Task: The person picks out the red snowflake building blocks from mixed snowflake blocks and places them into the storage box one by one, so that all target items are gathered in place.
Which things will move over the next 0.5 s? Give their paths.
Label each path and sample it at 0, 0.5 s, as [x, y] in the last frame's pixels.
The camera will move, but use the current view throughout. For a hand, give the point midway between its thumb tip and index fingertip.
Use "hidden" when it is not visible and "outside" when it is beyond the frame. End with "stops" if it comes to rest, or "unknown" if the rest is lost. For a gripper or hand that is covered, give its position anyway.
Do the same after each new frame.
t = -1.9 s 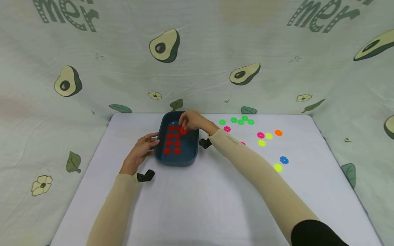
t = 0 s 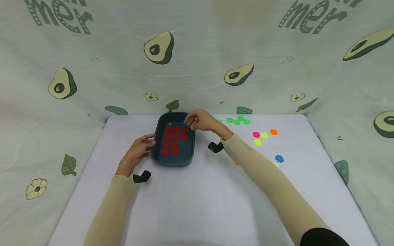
right hand: [189, 126] [218, 132]

